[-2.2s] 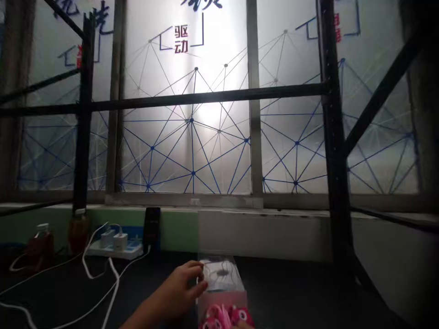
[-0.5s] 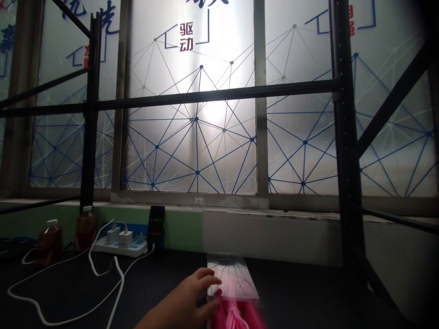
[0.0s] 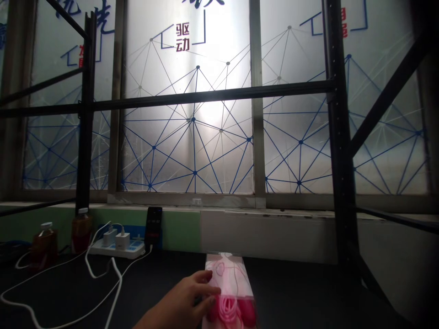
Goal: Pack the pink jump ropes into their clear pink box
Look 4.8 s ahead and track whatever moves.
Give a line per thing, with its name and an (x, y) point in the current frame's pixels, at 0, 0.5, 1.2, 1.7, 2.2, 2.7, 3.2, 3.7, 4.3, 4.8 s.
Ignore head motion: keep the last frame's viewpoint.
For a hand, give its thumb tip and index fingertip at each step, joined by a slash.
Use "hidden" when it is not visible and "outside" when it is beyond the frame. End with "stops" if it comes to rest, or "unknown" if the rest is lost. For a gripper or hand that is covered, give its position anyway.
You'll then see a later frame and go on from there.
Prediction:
pink jump rope: hidden (228, 287) (227, 282) (226, 281) (226, 279) (228, 284) (227, 269) (228, 278) (228, 284) (229, 285)
left hand: (216, 302)/(224, 298) (213, 295)/(219, 301) (211, 309)/(215, 297) (209, 320)/(215, 296) (197, 311)/(212, 317) (210, 302)/(212, 281) (212, 287)/(209, 261) unknown

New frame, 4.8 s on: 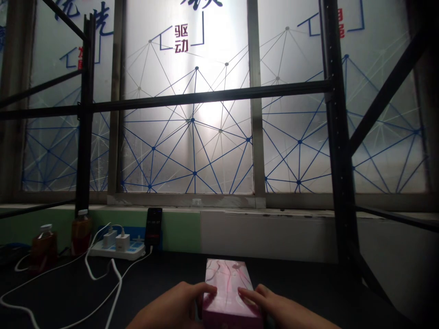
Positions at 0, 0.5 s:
left hand: outside/(216, 295) (213, 327)/(217, 295)

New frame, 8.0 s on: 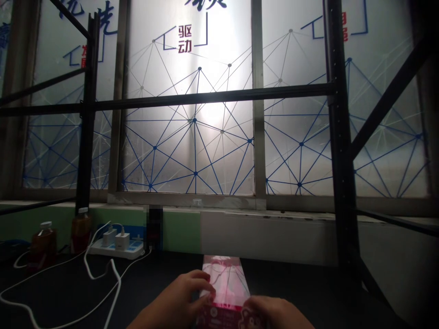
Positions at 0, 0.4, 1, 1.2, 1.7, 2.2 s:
left hand: (212, 299)/(219, 302) outside/(219, 296) (208, 318)/(214, 297) (208, 325)/(215, 298) (209, 313)/(215, 297) (208, 317)/(215, 294)

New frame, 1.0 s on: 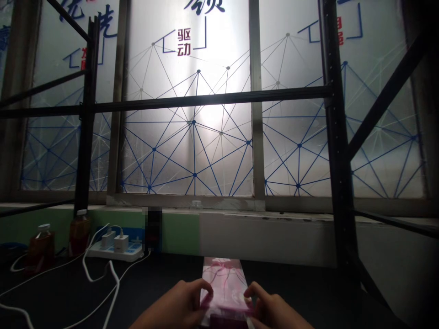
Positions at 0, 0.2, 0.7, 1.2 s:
right hand: (253, 322)/(244, 307) (257, 325)/(246, 306) (252, 311)/(245, 304) (258, 325)/(245, 306)

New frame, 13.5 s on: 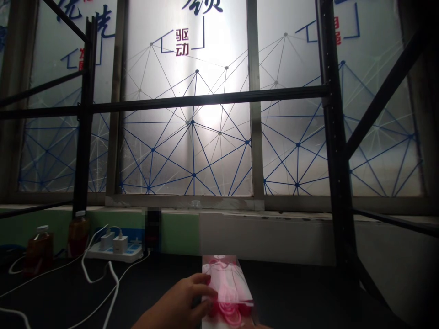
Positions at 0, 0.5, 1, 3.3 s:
pink jump rope: hidden (225, 286) (224, 284) (226, 268)
left hand: (213, 305)/(221, 307) (211, 308)/(216, 302) (210, 322)/(215, 304) (208, 289)/(204, 260)

